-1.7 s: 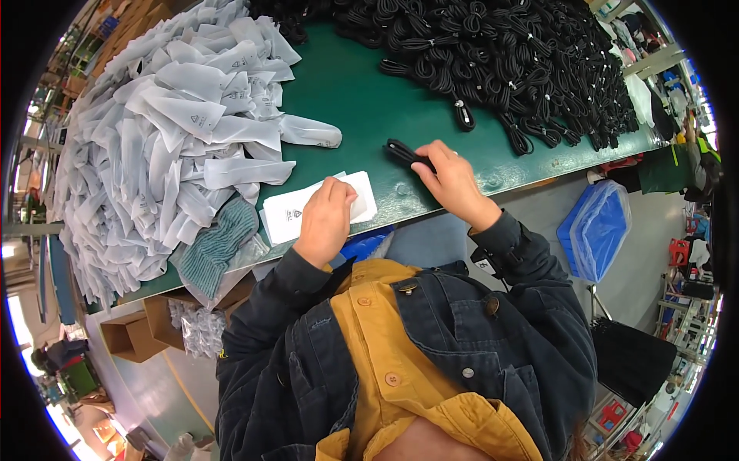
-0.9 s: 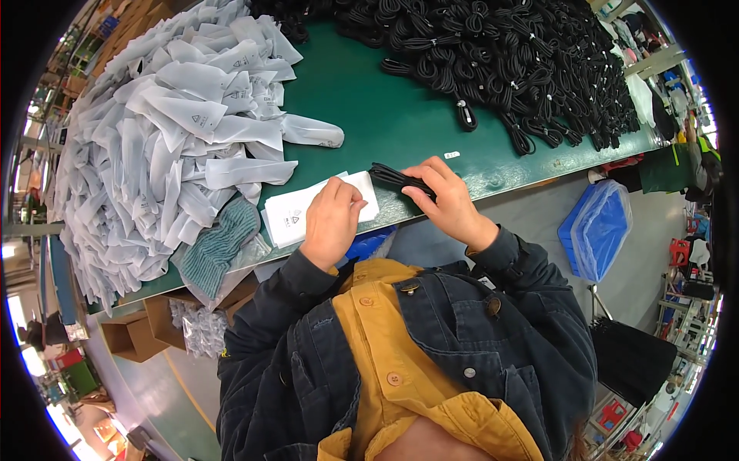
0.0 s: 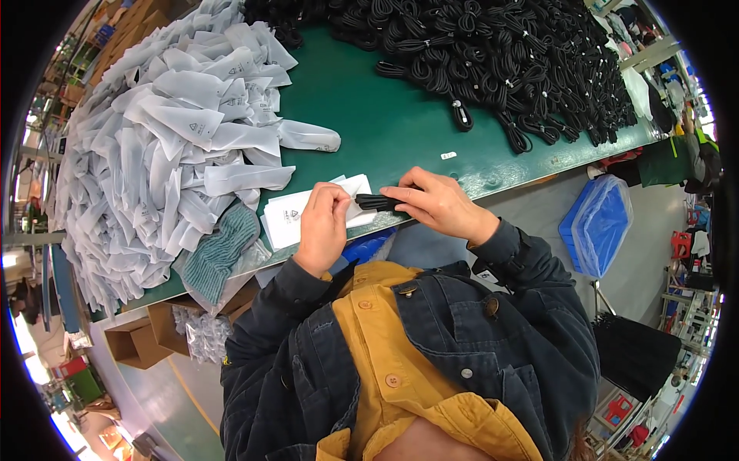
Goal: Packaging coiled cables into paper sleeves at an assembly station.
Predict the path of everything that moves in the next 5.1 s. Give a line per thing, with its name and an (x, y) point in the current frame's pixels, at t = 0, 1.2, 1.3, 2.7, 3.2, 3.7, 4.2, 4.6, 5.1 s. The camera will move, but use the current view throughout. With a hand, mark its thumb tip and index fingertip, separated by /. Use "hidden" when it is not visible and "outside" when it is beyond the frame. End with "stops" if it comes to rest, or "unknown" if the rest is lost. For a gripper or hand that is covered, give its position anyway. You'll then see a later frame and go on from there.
white paper sleeve: (296, 212) (187, 99) stops
coiled black cable: hidden hidden hidden (398, 177) (391, 194) (386, 205) (388, 205) (372, 170) (306, 155)
white paper sleeve: hidden (323, 208) (323, 208) (298, 218) (295, 217) (297, 209) (293, 215) (349, 196) (303, 149)
left hand: (345, 200)/(343, 199) (204, 176)/(191, 153) (222, 200)/(210, 177) (354, 203)/(350, 201) (347, 201)/(342, 200) (357, 203)/(354, 200) (357, 203)/(353, 200) (345, 178)/(342, 177) (268, 112)/(277, 110)
right hand: (401, 206)/(387, 190) (407, 57)/(405, 33) (409, 63)/(405, 38) (410, 186)/(405, 170) (408, 206)/(398, 188) (401, 204)/(392, 192) (401, 187)/(394, 199) (382, 175)/(376, 159) (348, 126)/(342, 114)

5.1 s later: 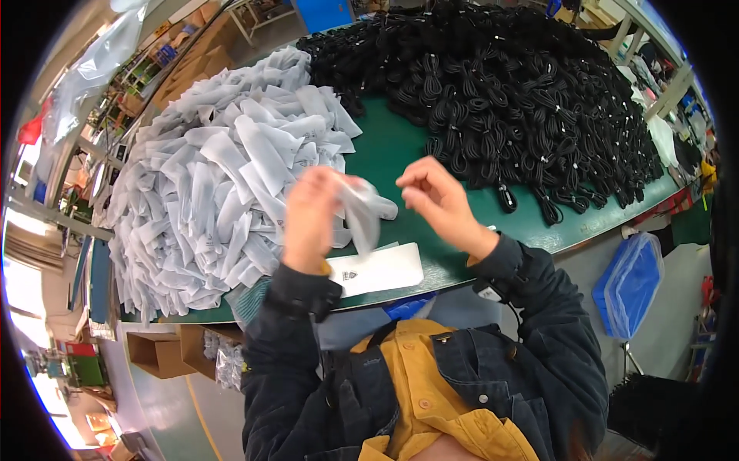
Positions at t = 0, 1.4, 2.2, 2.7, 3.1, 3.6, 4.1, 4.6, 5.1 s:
white paper sleeve: (360, 213) (293, 160) stops
coiled black cable: hidden (430, 265) (373, 211) hidden hidden hidden hidden hidden hidden
white paper sleeve: (376, 271) (345, 269) (360, 203) (339, 208) (324, 212) stops
coiled black cable: hidden hidden hidden (490, 145) (450, 220) (440, 262) (435, 266) (417, 230) (401, 231)
white paper sleeve: hidden hidden (378, 266) (378, 266) (349, 270) (348, 271) (351, 271) (406, 257) (400, 244)
left hand: (332, 177)/(340, 176) (396, 263)/(393, 260) (320, 184)/(324, 182) (400, 264)/(401, 252) (401, 265)/(399, 263) (402, 266)/(399, 261) (405, 264)/(405, 260) (393, 226)/(391, 227) (379, 200)/(393, 198)
right hand: (401, 196)/(396, 186) (444, 270)/(432, 253) (443, 217)/(441, 202) (482, 145)/(487, 132) (468, 213)/(455, 216) (450, 270)/(447, 252) (440, 266)/(431, 255) (429, 232)/(428, 216) (411, 230)/(411, 224)

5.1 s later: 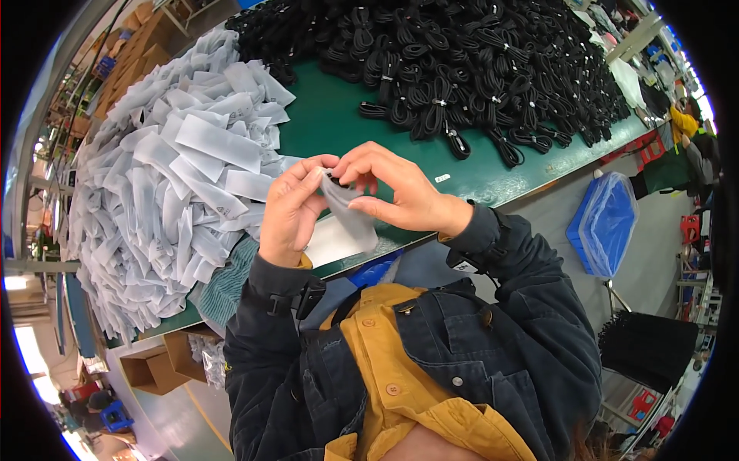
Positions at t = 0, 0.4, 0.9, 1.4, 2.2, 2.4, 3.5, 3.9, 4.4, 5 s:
white paper sleeve: (349, 212) (351, 190) (322, 112) stops
coiled black cable: hidden hidden (440, 120) (390, 208) (386, 219) (383, 221) (287, 161) hidden hidden hidden
white paper sleeve: (329, 241) (329, 241) (329, 241) (300, 249) (300, 250) (301, 253) (282, 157) (321, 102) stops
coiled black cable: (457, 143) (457, 143) (457, 143) (457, 143) (457, 143) (457, 143) (457, 143) (436, 148) (392, 213) (385, 228)
white paper sleeve: hidden hidden hidden hidden hidden hidden (329, 240) (329, 240) (301, 250) (301, 249)
left hand: (316, 169)/(332, 164) (303, 167)/(319, 153) (362, 235)/(358, 223) (356, 231)/(352, 230) (351, 232)/(350, 232) (352, 233)/(350, 232) (231, 142)/(234, 133) (362, 236)/(358, 224) (359, 230)/(355, 228) (358, 231)/(356, 231)
right hand: (355, 196)/(353, 189) (362, 144)/(361, 134) (431, 120)/(437, 104) (400, 216)/(395, 198) (401, 230)/(395, 212) (401, 230)/(395, 213) (376, 157)/(374, 135) (444, 160)/(446, 145) (406, 224)/(390, 197) (407, 234)/(385, 213)

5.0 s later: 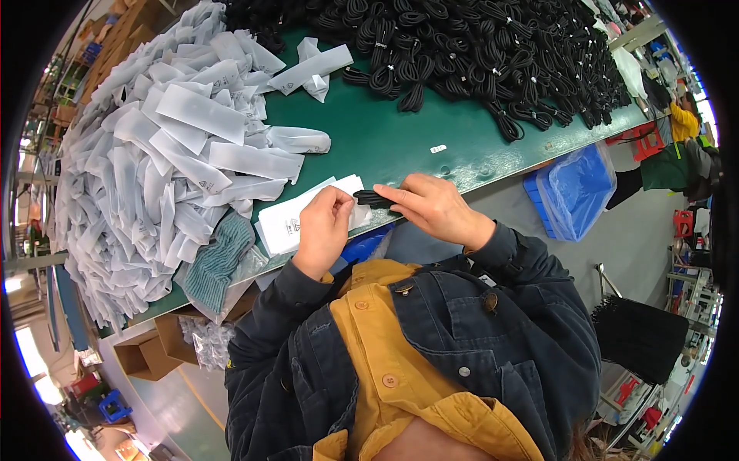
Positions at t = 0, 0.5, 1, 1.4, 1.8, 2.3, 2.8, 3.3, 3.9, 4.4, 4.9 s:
coiled black cable: (379, 199) (387, 207) (308, 145) hidden hidden hidden hidden hidden hidden hidden hidden
white paper sleeve: (290, 222) (305, 197) (305, 134) (276, 100) stops
coiled black cable: hidden hidden hidden (432, 101) (400, 166) (380, 196) (380, 201) (378, 200) (355, 164) hidden hidden
white paper sleeve: hidden hidden (324, 210) (324, 210) (289, 221) (288, 220) (290, 217) (290, 200) (352, 182) (315, 129) (285, 89)
coiled black cable: hidden hidden hidden hidden hidden hidden hidden hidden hidden (379, 79) (406, 118)
left hand: (350, 203)/(347, 203) (357, 201)/(355, 200) (264, 124)/(272, 118) (347, 202)/(345, 189) (352, 205)/(350, 202) (349, 203)/(345, 201) (347, 206)/(344, 202) (347, 191)/(342, 187) (336, 156)/(334, 156) (258, 127)/(250, 111) (357, 206)/(352, 203)
right hand: (401, 206)/(379, 184) (391, 210)/(377, 189) (387, 127)/(380, 110) (424, 111)/(428, 101) (410, 178)/(404, 152) (411, 205)/(388, 192) (412, 206)/(386, 195) (385, 205)/(376, 183) (368, 170)/(362, 147) (376, 89)/(369, 72) (414, 128)/(417, 116)

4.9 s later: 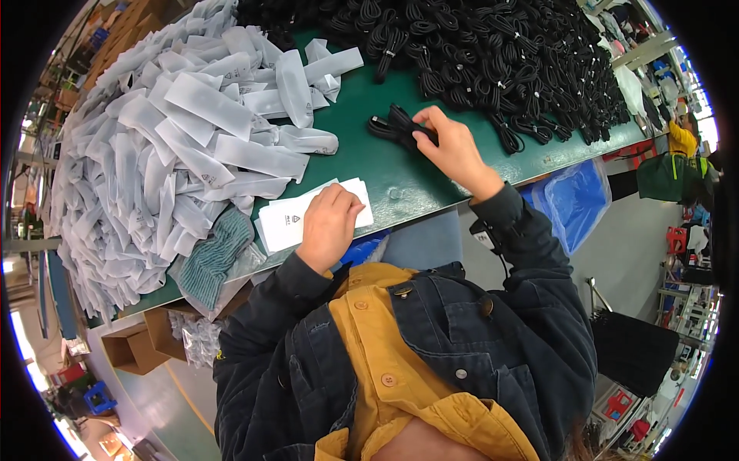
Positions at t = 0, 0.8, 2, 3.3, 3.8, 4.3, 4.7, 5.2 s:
coiled black cable: (412, 124) (391, 198) (343, 170) hidden hidden hidden hidden hidden
white paper sleeve: (291, 218) (292, 220) (345, 163) (283, 100) stops
coiled black cable: (390, 131) (399, 143) (399, 143) (386, 196) (385, 208) (392, 213) (386, 196) (374, 197)
white paper sleeve: hidden hidden (335, 213) (293, 218) (292, 217) (313, 175) (306, 168) (301, 174)
left hand: (359, 209)/(354, 205) (350, 203)/(348, 201) (308, 146)/(311, 144) (352, 203)/(352, 202) (350, 201)/(349, 201) (355, 204)/(357, 204) (345, 192)/(344, 190) (345, 189)/(343, 187)
right hand: (419, 135)/(422, 123) (411, 207)/(398, 191) (388, 169)/(382, 149) (412, 206)/(402, 192) (410, 214)/(394, 207) (400, 201)/(395, 212) (400, 186)/(392, 200) (391, 185)/(379, 184)

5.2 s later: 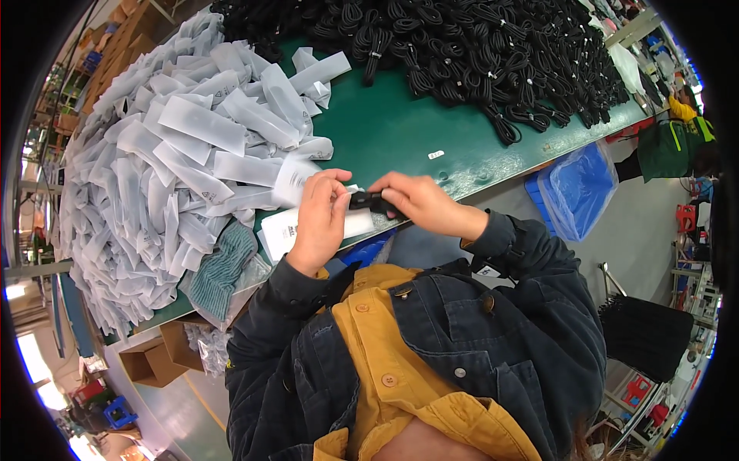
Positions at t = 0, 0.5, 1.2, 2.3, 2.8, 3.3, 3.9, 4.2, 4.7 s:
coiled black cable: (372, 202) (366, 203) (347, 180) hidden hidden hidden hidden hidden hidden
white paper sleeve: (298, 184) (292, 193) (346, 178) (267, 102) (267, 102) (267, 102) (267, 102) (267, 102) hidden
coiled black cable: (375, 55) (375, 55) (375, 55) (376, 143) (400, 182) (380, 206) (373, 185) (353, 197) hidden
white paper sleeve: (281, 233) (281, 233) (281, 233) (281, 233) (292, 229) (291, 228) (347, 205) (354, 209) (262, 104)
left hand: (342, 196)/(340, 194) (342, 197)/(340, 193) (323, 154)/(330, 155) (361, 216)/(354, 213) (352, 209)/(347, 208) (349, 206)/(347, 203) (346, 189)/(342, 188) (334, 163)/(337, 167) (269, 164)/(263, 147)
right hand: (387, 189)/(375, 189) (381, 199)/(371, 193) (354, 181)/(352, 165) (388, 147)/(370, 132) (394, 178)/(384, 173) (397, 213)/(383, 193) (374, 202)/(367, 177) (362, 183)/(357, 169) (421, 88)/(425, 72)

